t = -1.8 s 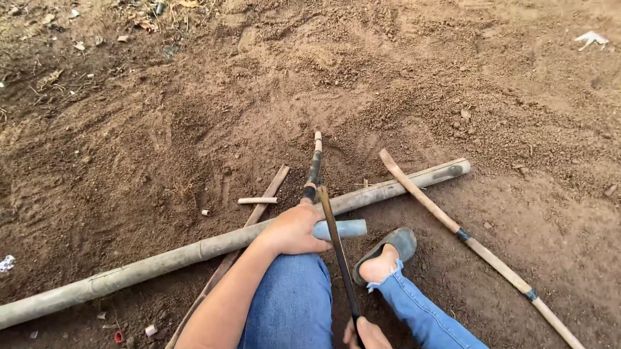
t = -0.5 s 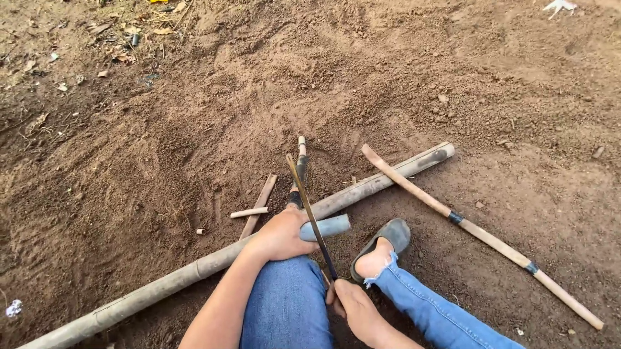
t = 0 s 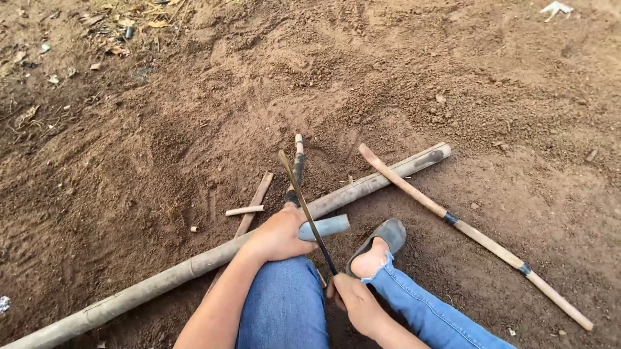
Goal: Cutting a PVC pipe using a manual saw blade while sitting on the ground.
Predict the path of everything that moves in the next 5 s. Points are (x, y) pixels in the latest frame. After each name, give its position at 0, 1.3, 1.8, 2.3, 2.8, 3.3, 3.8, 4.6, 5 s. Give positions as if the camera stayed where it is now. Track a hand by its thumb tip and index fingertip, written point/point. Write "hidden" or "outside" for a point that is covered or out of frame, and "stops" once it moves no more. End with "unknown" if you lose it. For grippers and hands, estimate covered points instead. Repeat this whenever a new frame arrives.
saw blade with black taped handle: (309, 217) (318, 232) (320, 242) (317, 245) (317, 237) (322, 245) (328, 256) (329, 238) (439, 233)
right hand: (339, 280)/(332, 300) (350, 295)/(345, 311) (352, 303)/(347, 320) (345, 304)/(339, 324) (346, 299)/(340, 320) (351, 305)/(345, 326) (362, 316)/(352, 340) (361, 299)/(351, 324) (389, 324)/(371, 326)

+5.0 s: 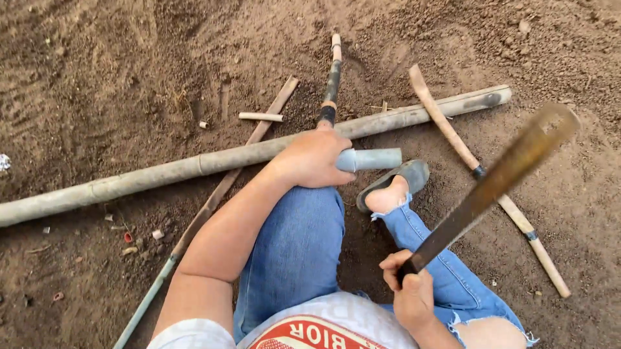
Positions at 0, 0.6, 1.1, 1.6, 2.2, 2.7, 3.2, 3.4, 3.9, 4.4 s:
saw blade with black taped handle: (483, 196) (441, 184) (409, 164) (415, 162) (394, 173) (352, 194) (382, 195) (407, 145) (419, 77) (313, 99)
blue-gray PVC elbow pipe with taped extension: (354, 160) (353, 154) (350, 148) (339, 149) (339, 143) (356, 118) (362, 113) (340, 131) (344, 116) (300, 103)
left hand: (348, 178)/(339, 159) (347, 174)/(340, 154) (346, 166)/(343, 145) (340, 161)/(329, 148) (338, 160)/(327, 143) (357, 136)/(344, 121) (354, 138)/(347, 121) (337, 151)/(334, 137) (344, 133)/(338, 114) (297, 130)/(293, 113)
right hand: (401, 269)/(381, 267) (390, 261)/(371, 261) (389, 247)/(367, 251) (383, 241)/(371, 242) (382, 256)/(373, 259) (380, 265)/(379, 268) (398, 259)/(386, 254) (414, 232)/(404, 205) (421, 162)/(419, 137) (366, 163)/(358, 125)

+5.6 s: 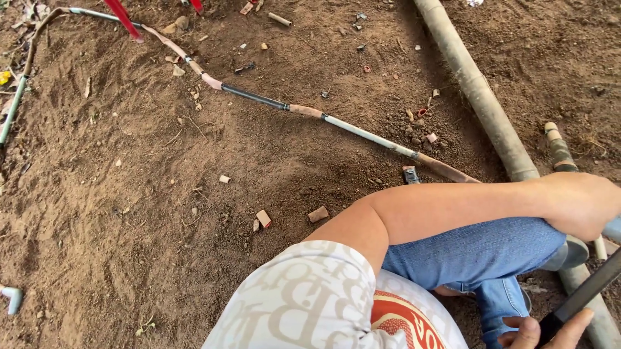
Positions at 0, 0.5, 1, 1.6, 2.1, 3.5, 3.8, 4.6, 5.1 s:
saw blade with black taped handle: hidden (590, 320) (610, 345) outside (525, 347) outside outside (598, 343) (557, 326)
blue-gray PVC elbow pipe with taped extension: (609, 225) (594, 188) outside outside outside outside outside outside outside
left hand: (586, 226)/(589, 221) (599, 254)/(590, 251) (600, 303)/outside (612, 338)/outside (579, 333)/(595, 329) outside (614, 324)/outside (612, 318)/outside (603, 320)/(610, 311)

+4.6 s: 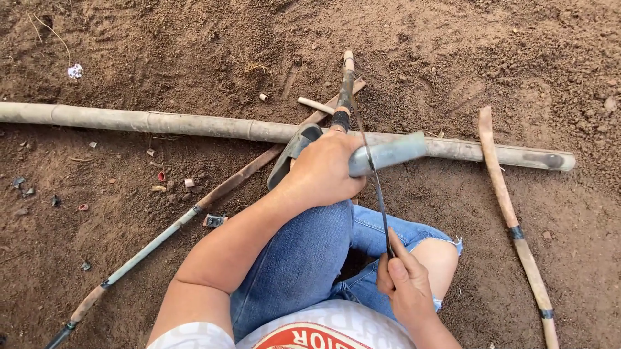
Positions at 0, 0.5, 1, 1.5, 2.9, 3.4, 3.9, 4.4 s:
saw blade with black taped handle: (376, 181) (360, 190) (349, 190) (346, 187) (346, 192) (353, 183) (347, 190) (361, 163)
blue-gray PVC elbow pipe with taped extension: (366, 160) (359, 171) (351, 170) (349, 176) (348, 177) (353, 189) (350, 180) (360, 187)
left hand: (354, 180)/(366, 158) (353, 186)/(351, 176) (345, 187)/(344, 180) (344, 191)/(342, 181) (342, 194)/(339, 187) (346, 204)/(339, 190) (344, 195)/(343, 186) (350, 200)/(348, 189)
right hand: (393, 263)/(386, 230) (390, 275)/(380, 249) (385, 274)/(371, 248) (378, 272)/(367, 246) (368, 257)/(360, 230) (371, 251)/(360, 222) (370, 266)/(361, 240) (374, 251)/(365, 222)

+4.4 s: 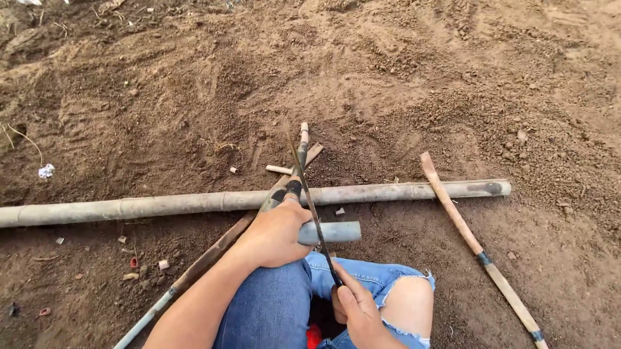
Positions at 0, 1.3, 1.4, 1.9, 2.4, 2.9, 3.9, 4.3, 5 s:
saw blade with black taped handle: (313, 211) (305, 215) (307, 219) (310, 222) (417, 220) (387, 213) (332, 239) (321, 238) (313, 229)
blue-gray PVC elbow pipe with taped extension: (313, 233) (307, 222) (305, 221) (307, 221) (308, 214) (308, 211) (308, 211) (306, 205) (308, 214)
left hand: (307, 246)/(304, 237) (300, 237)/(299, 230) (299, 238)/(299, 230) (301, 238)/(301, 228) (307, 229)/(302, 215) (306, 226)/(300, 212) (307, 228)/(303, 219) (306, 227)/(304, 214) (304, 230)/(300, 221)
right hand: (342, 291)/(330, 265) (344, 293)/(333, 268) (340, 285)/(329, 259) (340, 288)/(329, 262) (397, 314)/(386, 290) (387, 306)/(371, 292) (376, 310)/(363, 308) (354, 311)/(339, 314) (350, 301)/(342, 323)

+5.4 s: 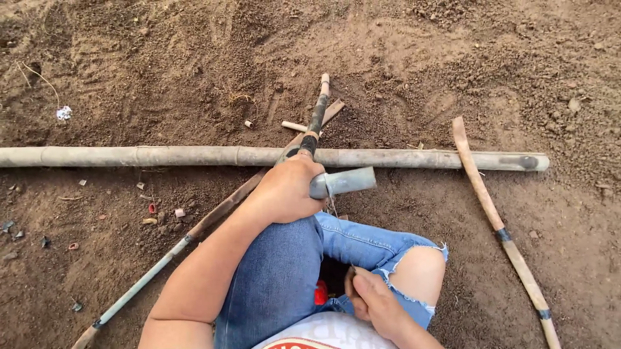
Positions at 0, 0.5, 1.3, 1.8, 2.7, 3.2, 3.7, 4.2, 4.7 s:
saw blade with black taped handle: (331, 197) (329, 196) (324, 205) (331, 213) (334, 216) (332, 214) (332, 209) (338, 212) (328, 211)
blue-gray PVC elbow pipe with taped extension: (327, 185) (325, 183) (319, 190) (321, 191) (323, 197) (320, 194) (320, 188) (326, 194) (319, 193)
left hand: (321, 199)/(318, 189) (318, 199)/(315, 190) (311, 206)/(310, 200) (314, 208)/(315, 201) (315, 211)/(312, 205) (311, 211)/(310, 203) (313, 206)/(314, 198) (318, 209)/(318, 203) (313, 210)/(312, 203)
right hand: (356, 276)/(349, 294) (349, 260)/(342, 277) (353, 274)/(345, 291) (360, 277)/(350, 297) (359, 276)/(346, 292) (360, 277)/(345, 292) (361, 278)/(347, 289) (357, 272)/(344, 283) (352, 263)/(344, 269)

